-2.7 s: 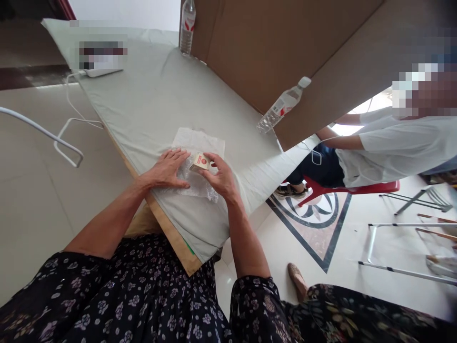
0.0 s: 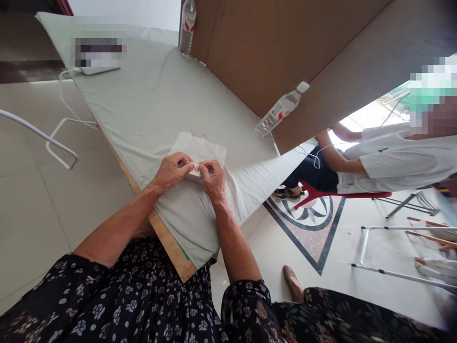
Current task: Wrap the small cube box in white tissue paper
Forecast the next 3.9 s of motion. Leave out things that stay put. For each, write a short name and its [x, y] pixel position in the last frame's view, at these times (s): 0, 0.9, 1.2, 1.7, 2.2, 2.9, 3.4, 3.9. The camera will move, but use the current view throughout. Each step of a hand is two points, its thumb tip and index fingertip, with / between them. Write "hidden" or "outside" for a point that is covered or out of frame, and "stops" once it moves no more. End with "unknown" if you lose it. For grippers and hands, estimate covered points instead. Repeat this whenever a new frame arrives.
left hand: [194, 165]/[189, 169] [191, 165]/[190, 165] [189, 164]/[190, 163] [174, 169]/[167, 158] [181, 167]/[168, 167] [184, 183]/[187, 174] unknown
right hand: [200, 164]/[200, 168] [194, 171]/[190, 169] [192, 170]/[189, 167] [190, 172]/[188, 165] [190, 175]/[187, 167] [189, 172]/[190, 169] stops

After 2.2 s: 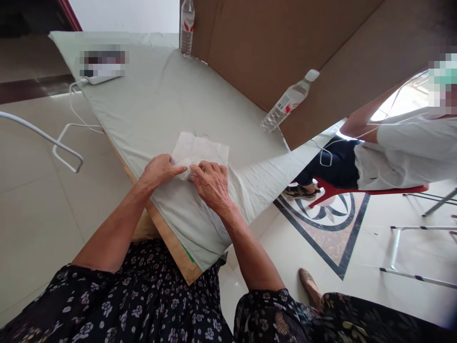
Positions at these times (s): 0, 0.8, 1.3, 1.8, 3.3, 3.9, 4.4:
white tissue paper: [201, 157] [206, 159] [200, 157] [198, 156] [212, 163] [211, 160] [207, 156]
left hand: [185, 168]/[172, 169] [188, 185]/[190, 176] unknown
right hand: [193, 176]/[190, 169] [192, 174]/[193, 171] [194, 173]/[195, 173] [193, 174]/[193, 173] [226, 182]/[230, 174] [212, 169]/[226, 156] [203, 167]/[212, 153]

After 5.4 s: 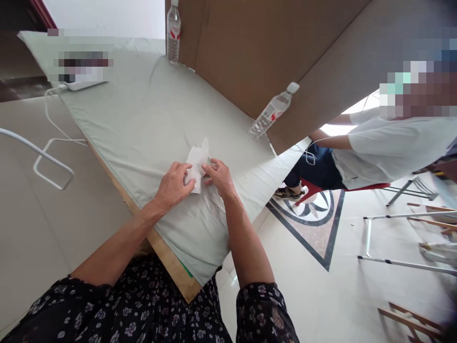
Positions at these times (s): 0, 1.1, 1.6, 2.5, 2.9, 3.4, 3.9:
white tissue paper: [197, 165] [194, 165] [193, 183] [194, 170] stops
left hand: [191, 179]/[192, 171] [192, 180]/[189, 165] [193, 181]/[188, 176] [194, 180]/[189, 158] [194, 181]/[188, 171] [193, 180]/[192, 174] [192, 180]/[194, 177]
right hand: [202, 165]/[207, 158] [194, 159]/[194, 160] [191, 193]/[189, 179] [198, 179]/[201, 173] [198, 175]/[194, 173] [197, 176]/[192, 174] [195, 174]/[199, 167]

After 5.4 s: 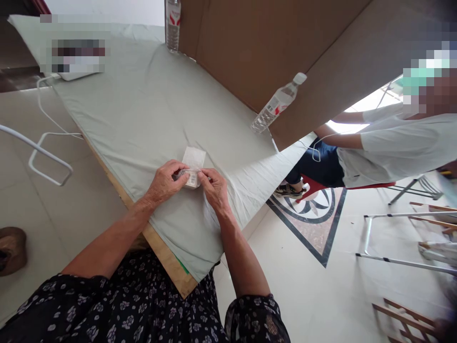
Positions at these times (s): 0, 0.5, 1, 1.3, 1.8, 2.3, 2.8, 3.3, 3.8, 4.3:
left hand: [187, 174]/[189, 171] [189, 176]/[191, 167] [190, 176]/[192, 173] [189, 176]/[190, 172] [189, 174]/[189, 163] [192, 176]/[195, 166] [190, 175]/[190, 157] [191, 175]/[190, 157] [190, 174]/[187, 154] [190, 173]/[187, 152]
right hand: [199, 173]/[195, 174] [194, 170]/[190, 176] [204, 161]/[206, 159] [194, 163]/[195, 165] [186, 189]/[189, 171] [191, 177]/[196, 162] [194, 172]/[198, 159] [194, 162]/[194, 158] [195, 155]/[196, 157] [192, 157]/[194, 161]

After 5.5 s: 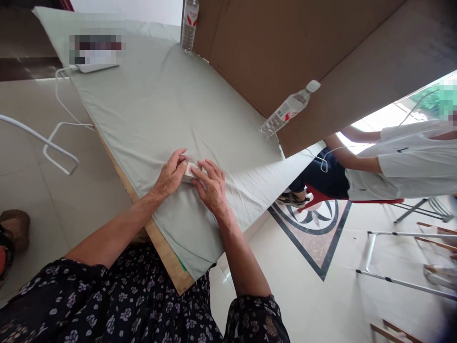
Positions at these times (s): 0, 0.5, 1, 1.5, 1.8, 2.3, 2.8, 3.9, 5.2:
small cream cube box with red logo: [190, 173] [190, 173] [191, 174] [192, 174] [192, 174] [191, 175] [189, 172] [205, 172] [205, 172]
white tissue paper: [190, 172] [191, 172] [193, 172] [194, 173] [193, 174] [193, 173] [191, 172] [210, 159] [209, 161]
left hand: [185, 161]/[187, 150] [186, 164]/[188, 152] [188, 165]/[190, 153] [188, 165]/[189, 154] [186, 164]/[187, 155] [185, 171]/[182, 155] [186, 173]/[185, 156] [205, 167]/[201, 148] [181, 155]/[179, 158]
right hand: [195, 179]/[189, 169] [194, 178]/[189, 169] [199, 178]/[196, 166] [203, 193]/[199, 187] [194, 221]/[185, 208] [207, 208]/[197, 206] [197, 171]/[195, 177] [224, 120]/[223, 127] [231, 162]/[229, 162]

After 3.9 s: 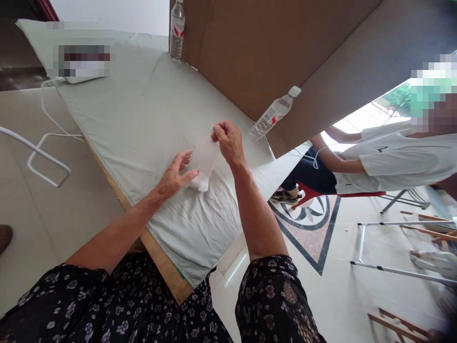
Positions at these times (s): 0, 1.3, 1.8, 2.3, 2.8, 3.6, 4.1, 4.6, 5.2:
small cream cube box with red logo: [198, 181] [198, 181] [198, 181] [198, 181] [198, 181] [198, 181] [214, 173] [228, 176] [242, 179]
white tissue paper: [202, 164] [201, 166] [202, 165] [196, 168] [198, 166] [197, 173] stops
left hand: [197, 172]/[193, 154] [173, 162]/[171, 165] [189, 156]/[188, 158] [177, 148]/[176, 143] [191, 152]/[195, 154] [179, 181]/[182, 174] [184, 198]/[185, 169] [187, 193]/[190, 168] [188, 190]/[190, 164]
right hand: [213, 126]/[212, 133] [223, 166]/[221, 166] [221, 168]/[223, 164] [224, 167]/[225, 162] [222, 152]/[215, 156] [203, 201]/[197, 199] [210, 176]/[214, 163] [220, 179]/[222, 167] [215, 179]/[215, 171]

